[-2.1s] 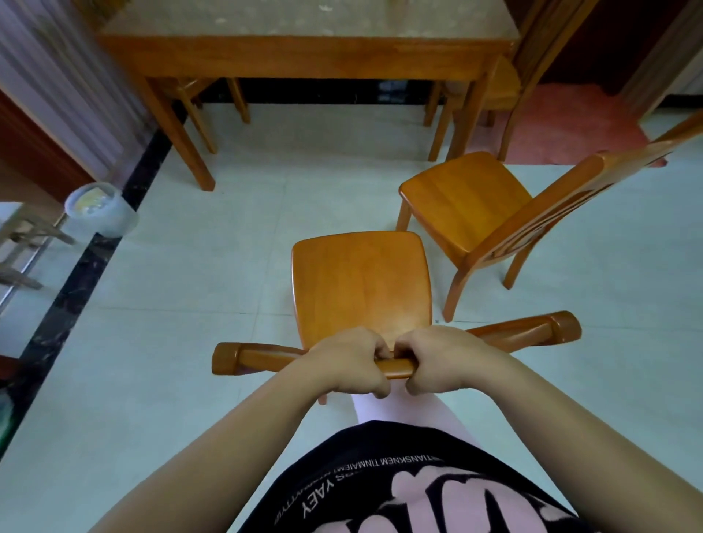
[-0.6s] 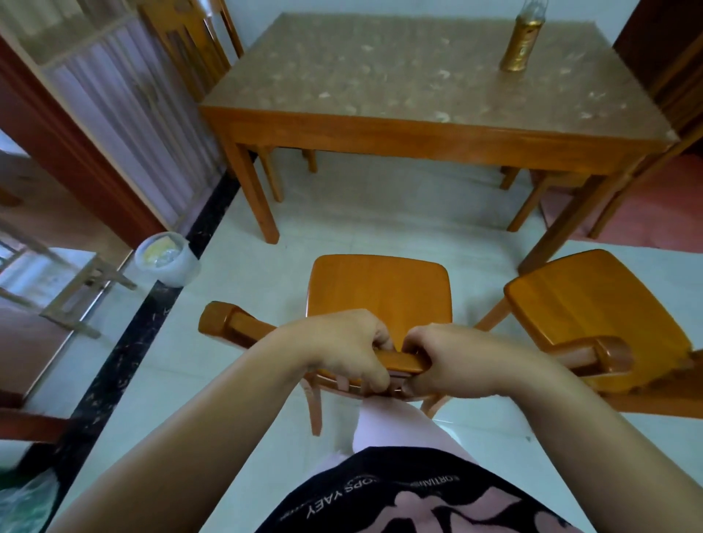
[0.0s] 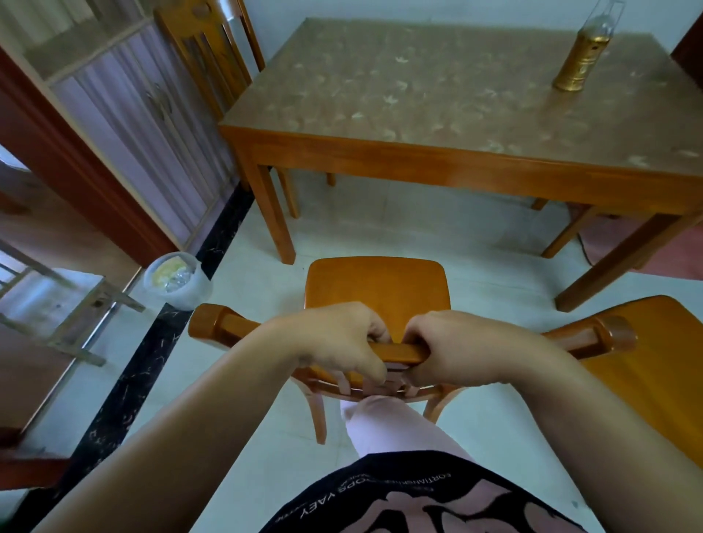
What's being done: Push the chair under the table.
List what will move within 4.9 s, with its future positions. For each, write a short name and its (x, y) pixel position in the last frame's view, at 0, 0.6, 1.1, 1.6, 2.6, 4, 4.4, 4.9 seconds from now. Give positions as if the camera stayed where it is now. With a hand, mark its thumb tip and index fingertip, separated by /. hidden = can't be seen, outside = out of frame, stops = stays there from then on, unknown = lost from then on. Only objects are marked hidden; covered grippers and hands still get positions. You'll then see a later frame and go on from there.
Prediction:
wooden dining chair: (382, 332) (330, 179) (298, 171) (298, 155) (306, 161) (308, 162) (304, 157) outside
left hand: (386, 375)/(387, 366) (329, 206)/(328, 206) (288, 198)/(296, 195) (289, 181)/(293, 174) (293, 183)/(303, 179) (310, 174)/(309, 178) (308, 168)/(310, 169) (360, 182)/(361, 178)
right hand: (398, 376)/(408, 365) (343, 208)/(349, 199) (302, 202)/(308, 189) (297, 181)/(303, 180) (301, 178)/(302, 174) (315, 117)/(316, 119) (312, 167)/(317, 167) (398, 188)/(403, 179)

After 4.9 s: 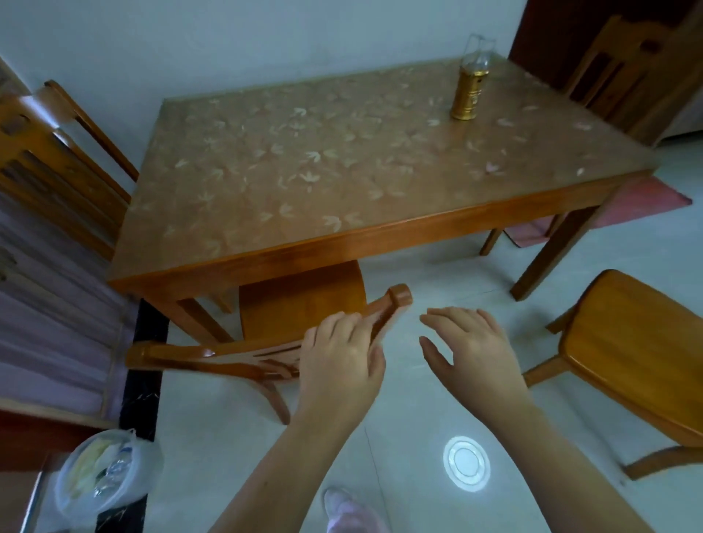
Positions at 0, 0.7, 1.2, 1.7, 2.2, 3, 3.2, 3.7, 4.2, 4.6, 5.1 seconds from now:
wooden dining chair: (643, 357) (643, 357) (643, 357) (643, 357) (643, 357) (643, 357) (643, 357) (650, 370) (653, 374) (651, 371) (650, 366)
left hand: (380, 355)/(369, 340) outside outside outside outside outside outside outside outside outside outside
right hand: (425, 340)/(424, 324) outside outside outside outside outside outside outside outside outside outside

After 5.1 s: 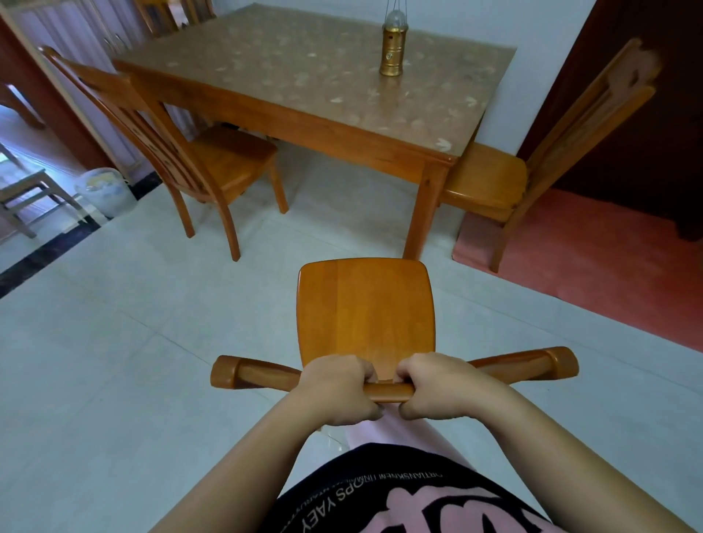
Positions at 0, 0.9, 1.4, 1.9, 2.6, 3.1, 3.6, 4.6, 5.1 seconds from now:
wooden dining chair: (373, 346) (304, 241) (275, 216) (287, 169) (278, 145) (278, 147) (265, 153) (269, 146) (272, 143)
left hand: (384, 401)/(374, 395) (277, 217)/(276, 219) (236, 181)/(236, 186) (253, 130)/(249, 133) (238, 108)/(240, 113) (241, 118)/(247, 122) (230, 136)/(235, 136) (237, 120)/(240, 127) (250, 125)/(252, 127)
right hand: (401, 407)/(406, 398) (283, 212)/(285, 201) (234, 182)/(242, 177) (254, 128)/(262, 131) (239, 109)/(246, 113) (246, 120)/(253, 124) (235, 134)/(239, 134) (263, 142)/(268, 139) (273, 142)/(276, 137)

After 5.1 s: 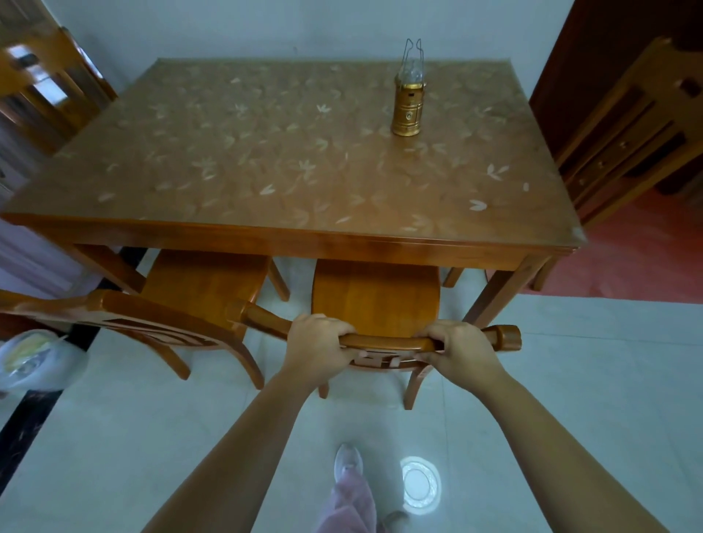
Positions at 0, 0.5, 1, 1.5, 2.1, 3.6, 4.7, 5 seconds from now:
wooden dining chair: (376, 327) (374, 332) (377, 329) (372, 323) (378, 337) (370, 325) (381, 289) (384, 274)
left hand: (371, 341)/(361, 333) (364, 343)/(359, 326) (375, 342)/(369, 328) (379, 347)/(371, 333) (367, 371)/(361, 348) (374, 353)/(379, 339) (364, 280)/(373, 265) (372, 258)/(380, 246)
right hand: (416, 355)/(412, 341) (413, 351)/(408, 338) (419, 352)/(415, 340) (384, 352)/(383, 343) (401, 359)/(399, 335) (381, 357)/(380, 341) (381, 283)/(377, 272) (391, 260)/(387, 250)

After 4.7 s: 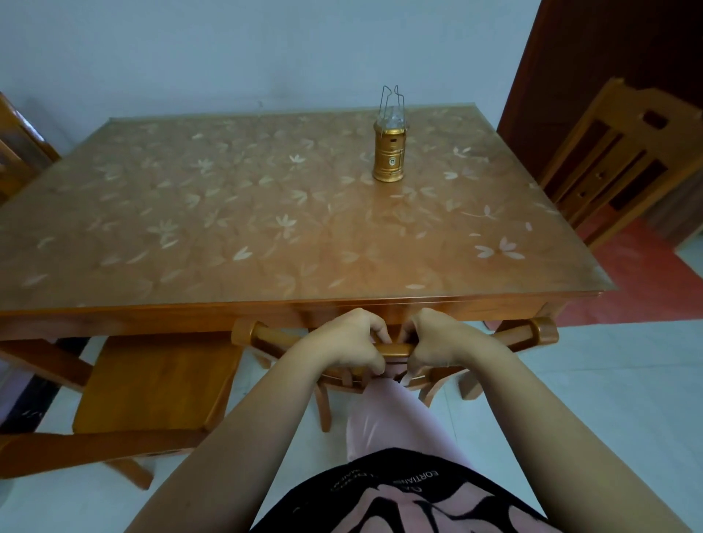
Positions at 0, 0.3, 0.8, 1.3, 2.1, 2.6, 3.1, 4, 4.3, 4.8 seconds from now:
wooden dining chair: (390, 360) (390, 339) (384, 329) (383, 332) (371, 338) stops
left hand: (384, 372)/(394, 351) (389, 339)/(397, 323) (385, 317)/(391, 301) (386, 310)/(388, 298) (375, 407)/(362, 381) outside unknown
right hand: (407, 373)/(399, 358) (412, 338)/(407, 327) (408, 317)/(400, 307) (404, 310)/(397, 302) (445, 395)/(441, 354) outside outside outside outside outside

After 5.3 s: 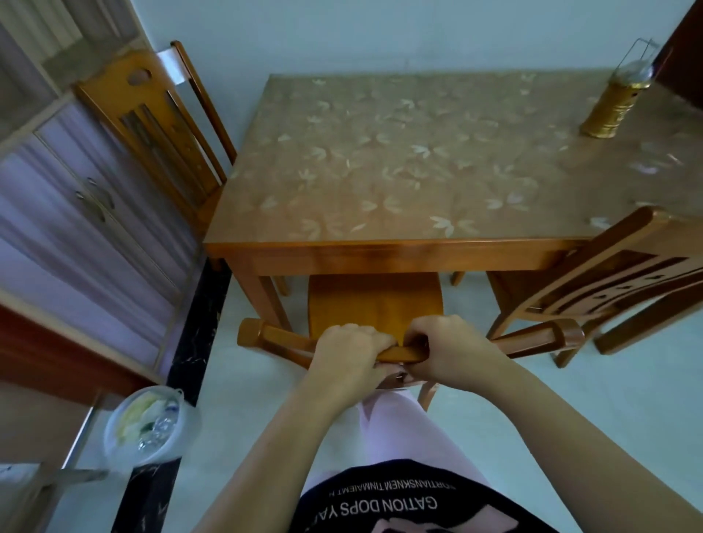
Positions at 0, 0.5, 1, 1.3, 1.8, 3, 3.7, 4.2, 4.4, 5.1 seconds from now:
wooden dining chair: (384, 335) (382, 334) (384, 339) (384, 328) (384, 296) (398, 268) (405, 259) (407, 251) (404, 246) (431, 261)
left hand: (408, 348)/(402, 337) (408, 362)/(405, 349) (392, 380)/(400, 354) (398, 360)/(404, 335) (396, 298)/(400, 283) (406, 253)/(406, 241) (411, 253)/(412, 241) (411, 249)/(414, 231) (412, 238)/(411, 226) (424, 323)/(417, 293)
right hand: (393, 360)/(400, 343) (406, 368)/(402, 346) (418, 374)/(415, 359) (424, 350)/(424, 339) (418, 286)/(413, 280) (419, 251)/(410, 242) (423, 252)/(417, 242) (421, 245)/(415, 239) (418, 241)/(412, 230) (484, 316)/(487, 275)

